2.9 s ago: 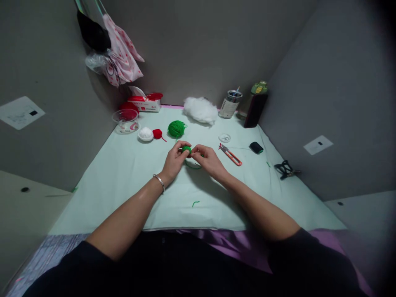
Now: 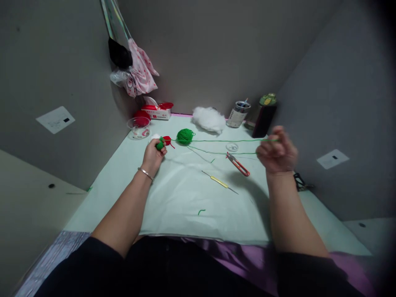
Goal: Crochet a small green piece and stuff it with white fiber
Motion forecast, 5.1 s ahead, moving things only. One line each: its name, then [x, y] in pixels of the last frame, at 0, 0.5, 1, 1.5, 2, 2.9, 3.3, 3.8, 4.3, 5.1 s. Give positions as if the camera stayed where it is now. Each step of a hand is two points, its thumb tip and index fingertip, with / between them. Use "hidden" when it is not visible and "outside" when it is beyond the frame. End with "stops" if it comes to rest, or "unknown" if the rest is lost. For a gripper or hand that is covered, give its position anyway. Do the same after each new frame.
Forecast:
small green crochet piece: hidden [194, 163] [193, 158] [185, 152] [185, 155] [186, 188] [186, 197] [190, 197] [194, 195] [197, 197]
yellow-handled crochet hook: [219, 181] [219, 181] [219, 181] [219, 181] [231, 184] [258, 188] [223, 187] [222, 190] [229, 190] [222, 196]
right hand: [268, 134]/[257, 136] [200, 158]/[201, 159] [204, 153]/[201, 153] [199, 175]/[195, 174] [209, 193]/[203, 191] [240, 186]/[242, 188] [212, 183]/[208, 185] [209, 187]/[205, 189] [216, 186]/[212, 187] [207, 195]/[200, 193]

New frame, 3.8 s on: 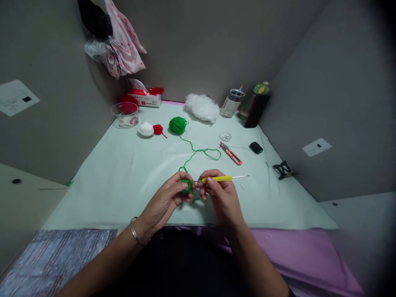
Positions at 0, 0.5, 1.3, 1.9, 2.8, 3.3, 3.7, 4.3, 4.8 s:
small green crochet piece: [186, 186] [190, 184] [193, 187] [197, 193] [207, 181] [212, 177] [207, 178] [204, 182] [201, 181]
yellow-handled crochet hook: [218, 179] [225, 179] [219, 184] [213, 192] [226, 178] [232, 177] [228, 179] [227, 185] [231, 183]
left hand: [191, 183]/[191, 181] [193, 181]/[193, 179] [195, 183]/[196, 178] [201, 180]/[206, 183] [158, 149]/[159, 169] [199, 181]/[199, 174] [208, 189]/[206, 163] [205, 190]/[205, 161] [206, 188]/[193, 153]
right hand: [205, 176]/[201, 178] [213, 175]/[208, 176] [203, 184]/[196, 183] [200, 184]/[191, 177] [212, 171]/[205, 167] [218, 167]/[212, 162] [214, 168]/[208, 162] [212, 174]/[206, 168] [215, 175]/[210, 170]

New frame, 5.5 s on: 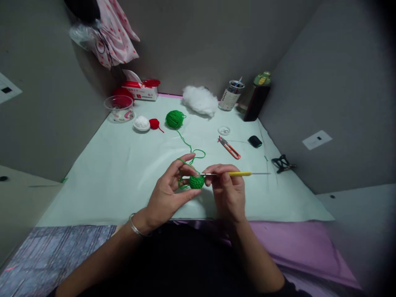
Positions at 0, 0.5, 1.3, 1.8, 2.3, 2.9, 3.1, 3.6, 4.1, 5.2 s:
small green crochet piece: [197, 181] [196, 186] [197, 185] [191, 193] [195, 190] [195, 187] [196, 189] [196, 192] [194, 194] [197, 189]
yellow-handled crochet hook: [235, 174] [242, 175] [231, 218] [242, 183] [218, 216] [243, 188] [245, 178] [234, 177] [236, 178] [224, 226]
left hand: [203, 190]/[195, 156] [201, 194]/[202, 165] [202, 189]/[200, 164] [194, 201]/[199, 165] [199, 189]/[202, 170] [195, 186]/[203, 170] [196, 187]/[204, 173] [203, 200]/[204, 169] [200, 200]/[205, 172] [197, 187]/[200, 169]
right hand: [223, 173]/[217, 173] [223, 178]/[214, 181] [207, 195]/[202, 189] [225, 182]/[219, 183] [203, 191]/[199, 183] [221, 182]/[216, 179] [231, 176]/[226, 178] [218, 178]/[212, 179] [219, 181]/[211, 184] [204, 198]/[198, 194]

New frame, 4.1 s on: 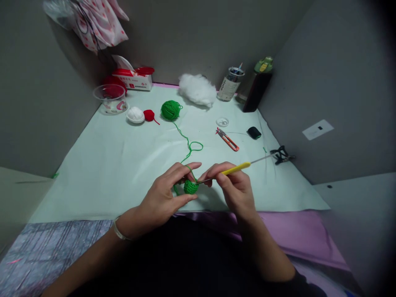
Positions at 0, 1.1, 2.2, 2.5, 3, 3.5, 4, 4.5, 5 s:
yellow-handled crochet hook: [234, 169] [220, 218] [244, 173] [230, 186] [233, 170] [228, 194] [238, 192] [211, 217] [243, 187]
left hand: [196, 193]/[201, 165] [193, 180]/[196, 161] [189, 186]/[199, 168] [201, 201]/[199, 165] [200, 201]/[200, 170] [196, 193]/[198, 168] [192, 187]/[190, 160] [194, 183]/[191, 161] [194, 192]/[192, 161]
right hand: [216, 173]/[208, 177] [200, 190]/[194, 187] [226, 173]/[219, 175] [206, 181]/[200, 180] [217, 175]/[208, 178] [204, 188]/[195, 185] [211, 186]/[202, 183] [200, 190]/[191, 189] [221, 184]/[214, 182]

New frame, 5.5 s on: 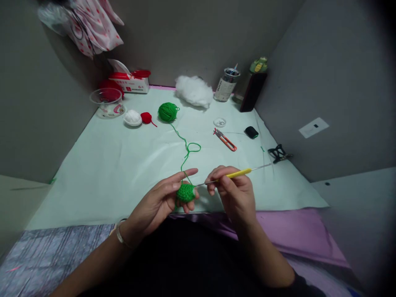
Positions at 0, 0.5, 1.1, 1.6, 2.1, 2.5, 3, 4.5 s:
yellow-handled crochet hook: [236, 174] [228, 187] [233, 177] [227, 190] [214, 228] [238, 199] [231, 178] [234, 179]
left hand: [183, 181]/[198, 170] [199, 202]/[194, 164] [198, 202]/[195, 168] [191, 194]/[197, 172] [191, 186]/[196, 169] [193, 193]/[196, 166] [182, 185]/[203, 178] [195, 195]/[196, 173]
right hand: [220, 176]/[214, 178] [204, 185]/[198, 182] [214, 181]/[206, 182] [202, 191]/[193, 191] [194, 200]/[185, 197] [210, 196]/[202, 189] [218, 181]/[213, 184] [214, 183]/[206, 184]

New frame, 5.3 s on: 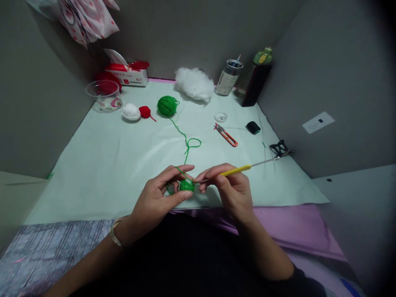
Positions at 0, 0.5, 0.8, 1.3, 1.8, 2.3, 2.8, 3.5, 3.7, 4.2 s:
yellow-handled crochet hook: [234, 172] [233, 174] [229, 180] [208, 219] [238, 188] [231, 172] [228, 182] [235, 177] [237, 173] [233, 181]
left hand: [194, 190]/[194, 168] [192, 191]/[194, 169] [191, 191]/[193, 168] [193, 185]/[195, 163] [189, 187]/[189, 160] [183, 171]/[196, 169] [195, 194]/[196, 170] [193, 195]/[198, 173] [193, 195]/[197, 173] [191, 191]/[195, 172]
right hand: [214, 177]/[206, 178] [210, 177]/[202, 179] [204, 184]/[195, 185] [194, 193]/[183, 196] [213, 185]/[207, 182] [218, 173]/[209, 175] [207, 178]/[198, 177] [214, 181]/[204, 184] [218, 177]/[208, 181] [208, 184]/[198, 184]

